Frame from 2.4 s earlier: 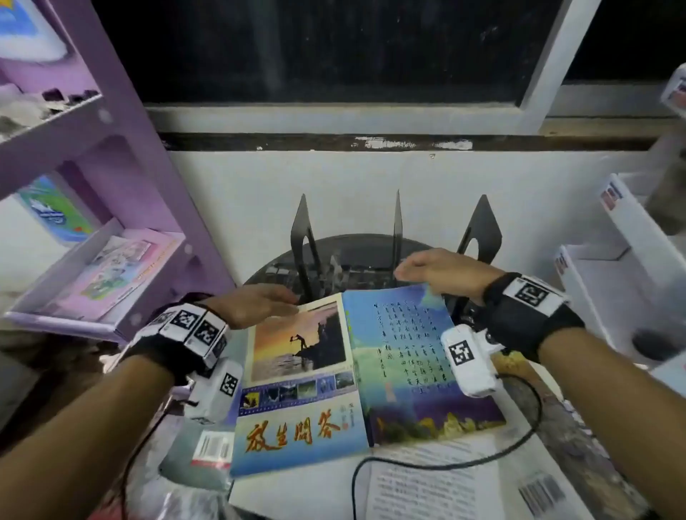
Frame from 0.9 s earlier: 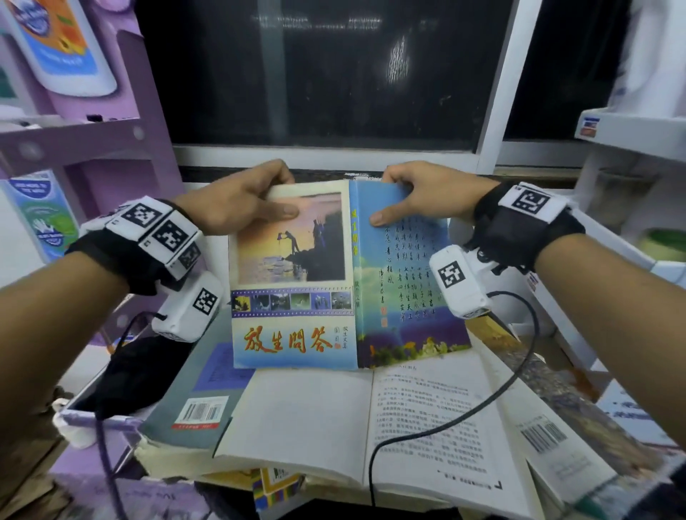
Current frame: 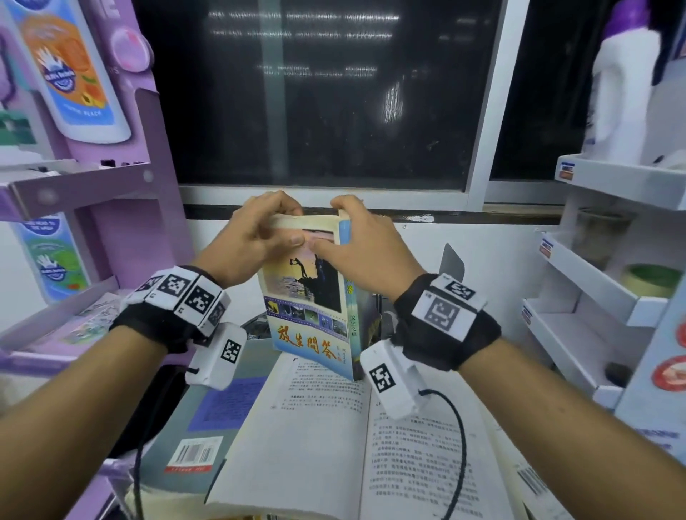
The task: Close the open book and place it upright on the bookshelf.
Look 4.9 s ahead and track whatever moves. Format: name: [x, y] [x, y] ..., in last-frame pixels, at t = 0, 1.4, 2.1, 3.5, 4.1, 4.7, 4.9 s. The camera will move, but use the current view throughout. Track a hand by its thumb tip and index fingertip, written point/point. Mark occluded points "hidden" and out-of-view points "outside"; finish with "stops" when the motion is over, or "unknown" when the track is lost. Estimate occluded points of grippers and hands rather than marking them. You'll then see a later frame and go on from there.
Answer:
blue paperback with sunset picture cover: [311, 295] [326, 288] [325, 252] [299, 284] [295, 287] stops
left hand: [303, 231]/[301, 221] [312, 204]/[315, 202] [302, 236]/[297, 224] [299, 266]/[297, 250] [294, 277]/[295, 256] stops
right hand: [309, 235]/[330, 204] [326, 217]/[316, 199] [335, 205]/[331, 200] [289, 248]/[295, 252] [282, 253]/[291, 255] [279, 250]/[295, 245] [278, 250]/[294, 249]

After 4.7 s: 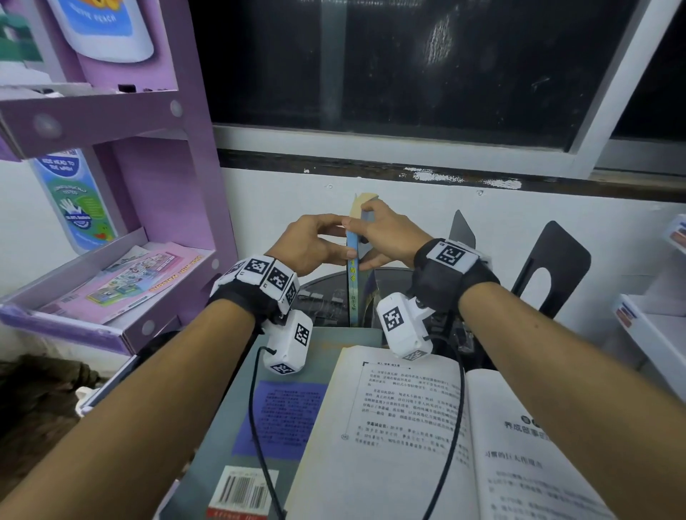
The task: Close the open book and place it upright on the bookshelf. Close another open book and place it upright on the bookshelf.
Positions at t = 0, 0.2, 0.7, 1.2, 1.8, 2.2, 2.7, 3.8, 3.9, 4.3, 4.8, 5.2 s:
blue paperback with sunset picture cover: [354, 266] [353, 265] [365, 268] [379, 267] stops
cream-yellow paperback: [466, 445] [466, 445] [466, 445] [466, 445] [466, 445] [446, 456] [450, 455] [483, 343] [480, 341] [474, 344] [475, 343] [481, 347]
left hand: [355, 255]/[359, 228] [354, 255]/[356, 226] [346, 246]/[348, 230] [381, 291]/[382, 283] [416, 375]/[401, 350] [417, 395]/[394, 367] [415, 393]/[386, 358] [438, 252]/[410, 219] [433, 253]/[408, 219] [417, 265]/[376, 229] [419, 258]/[380, 232] [442, 244]/[405, 214]
right hand: [342, 217]/[357, 211] [342, 218]/[357, 217] [355, 233]/[363, 238] [440, 308]/[437, 303] [527, 415]/[531, 393] [523, 421]/[540, 405] [522, 415]/[553, 399] [563, 295]/[583, 267] [554, 293]/[576, 257] [544, 291]/[559, 242] [570, 280]/[590, 235] [565, 264]/[577, 220]

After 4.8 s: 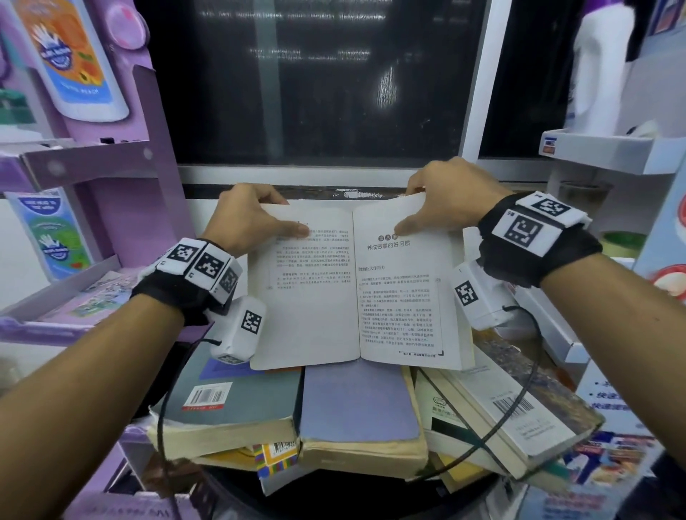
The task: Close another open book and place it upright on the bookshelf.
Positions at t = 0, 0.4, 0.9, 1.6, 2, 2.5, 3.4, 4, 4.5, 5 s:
cream-yellow paperback: [357, 283] [355, 281] [352, 291] [326, 330] [326, 315] [316, 294] [318, 279] [355, 254] [336, 234] [324, 243]
left hand: [311, 228]/[287, 216] [318, 216]/[295, 201] [316, 214]/[300, 202] [319, 203]/[323, 213] [326, 206]/[324, 210] [287, 200]/[291, 197] [283, 191]/[299, 190] [281, 212]/[282, 204] [299, 219]/[298, 211] [295, 225]/[296, 217]
right hand: [389, 229]/[405, 206] [386, 221]/[390, 197] [373, 204]/[372, 195] [310, 230]/[337, 224] [303, 236]/[331, 207] [304, 240]/[327, 211] [316, 237]/[296, 189] [360, 209]/[348, 182] [343, 198]/[343, 178] [324, 218]/[327, 200]

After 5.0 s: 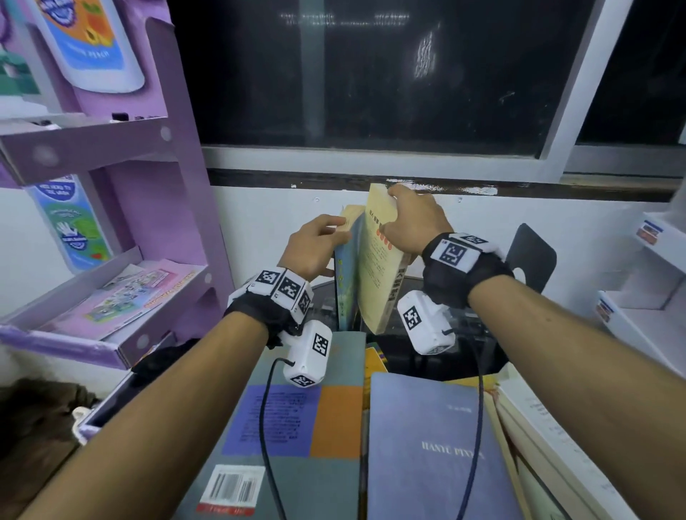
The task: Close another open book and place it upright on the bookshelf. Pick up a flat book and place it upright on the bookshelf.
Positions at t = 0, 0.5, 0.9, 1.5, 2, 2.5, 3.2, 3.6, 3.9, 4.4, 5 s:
blue paperback with sunset picture cover: [346, 268] [341, 272] [340, 275] [339, 276] [336, 276] [338, 277] [327, 299] stops
cream-yellow paperback: [383, 261] [355, 267] [350, 272] [347, 274] [344, 273] [346, 274] [358, 300] [325, 398] stops
left hand: [344, 232]/[345, 221] [346, 235]/[347, 225] [348, 234]/[348, 224] [343, 233]/[347, 224] [339, 233]/[344, 225] [343, 234]/[347, 225] [341, 251]/[331, 233] [320, 287]/[313, 265] [283, 334]/[273, 306] [251, 389]/[242, 392] [265, 411]/[247, 362]
right hand: [384, 226]/[387, 202] [361, 237]/[366, 211] [352, 239]/[356, 225] [343, 277]/[344, 224] [336, 272]/[339, 229] [339, 272]/[345, 230] [351, 277]/[361, 223] [334, 318]/[353, 273] [309, 361]/[336, 309] [310, 372]/[345, 333] [321, 400]/[354, 355]

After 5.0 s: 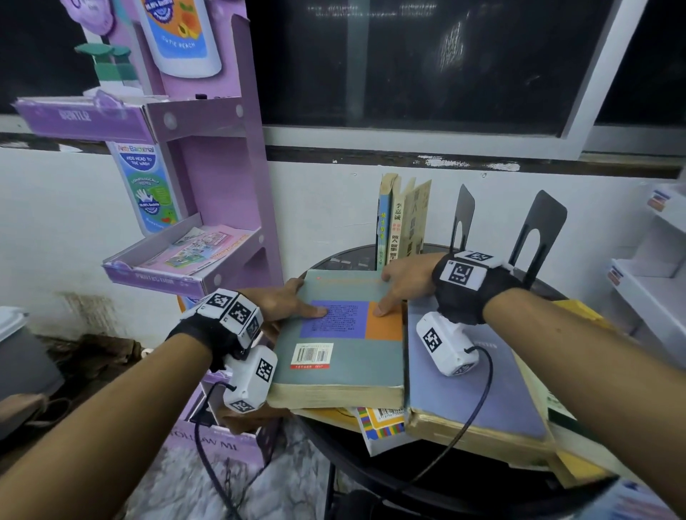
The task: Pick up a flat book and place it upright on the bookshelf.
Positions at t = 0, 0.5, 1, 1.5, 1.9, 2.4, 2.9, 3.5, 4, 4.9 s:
cream-yellow paperback: [406, 222] [406, 222] [406, 222] [406, 222] [406, 222] [406, 222] [406, 222] [406, 222] [406, 222] [415, 209]
thick grey-green book with purple and orange blocks: [343, 332] [336, 316] [331, 273] [338, 268] [331, 276] [329, 274] [350, 227] [440, 215] [486, 223] [457, 205]
left hand: [329, 315]/[308, 288] [324, 304]/[313, 291] [309, 265]/[298, 238] [319, 262]/[288, 211] [305, 234]/[299, 210] [300, 231]/[301, 207] [318, 167]/[308, 145] [408, 136]/[399, 121] [450, 151]/[440, 139] [408, 189]/[405, 181]
right hand: [372, 307]/[394, 284] [364, 301]/[380, 270] [365, 263]/[380, 216] [361, 226]/[389, 197] [355, 229]/[362, 197] [361, 231]/[356, 191] [376, 183]/[384, 135] [469, 143]/[470, 81] [510, 145]/[521, 101] [463, 143]/[480, 115]

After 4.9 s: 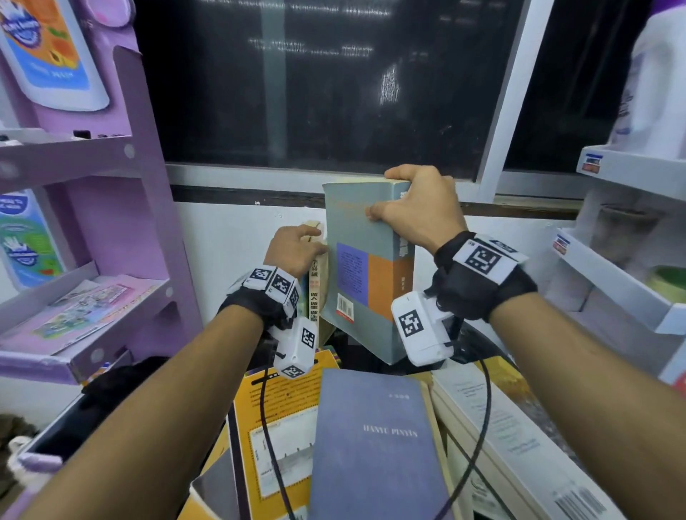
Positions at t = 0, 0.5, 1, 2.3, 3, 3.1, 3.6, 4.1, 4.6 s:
blue paperback with sunset picture cover: [303, 281] [298, 290] stops
cream-yellow paperback: [316, 281] [310, 286] [309, 283] [312, 287] stops
thick grey-green book with purple and orange blocks: [368, 268] [353, 271] [343, 280] [338, 278] [328, 283] stops
left hand: [323, 244]/[321, 233] [317, 245]/[318, 237] [321, 245]/[321, 238] [324, 264]/[320, 236] [322, 269]/[315, 235] [322, 269]/[315, 236] [322, 269]/[312, 241] [314, 269]/[296, 241] [342, 337]/[319, 312]
right hand: [369, 203]/[387, 172] [346, 220]/[364, 193] [330, 229]/[349, 208] [325, 232]/[332, 210] [305, 230]/[322, 217] [305, 231]/[323, 217] [319, 253]/[336, 225] [348, 285]/[352, 279] [377, 358]/[395, 359]

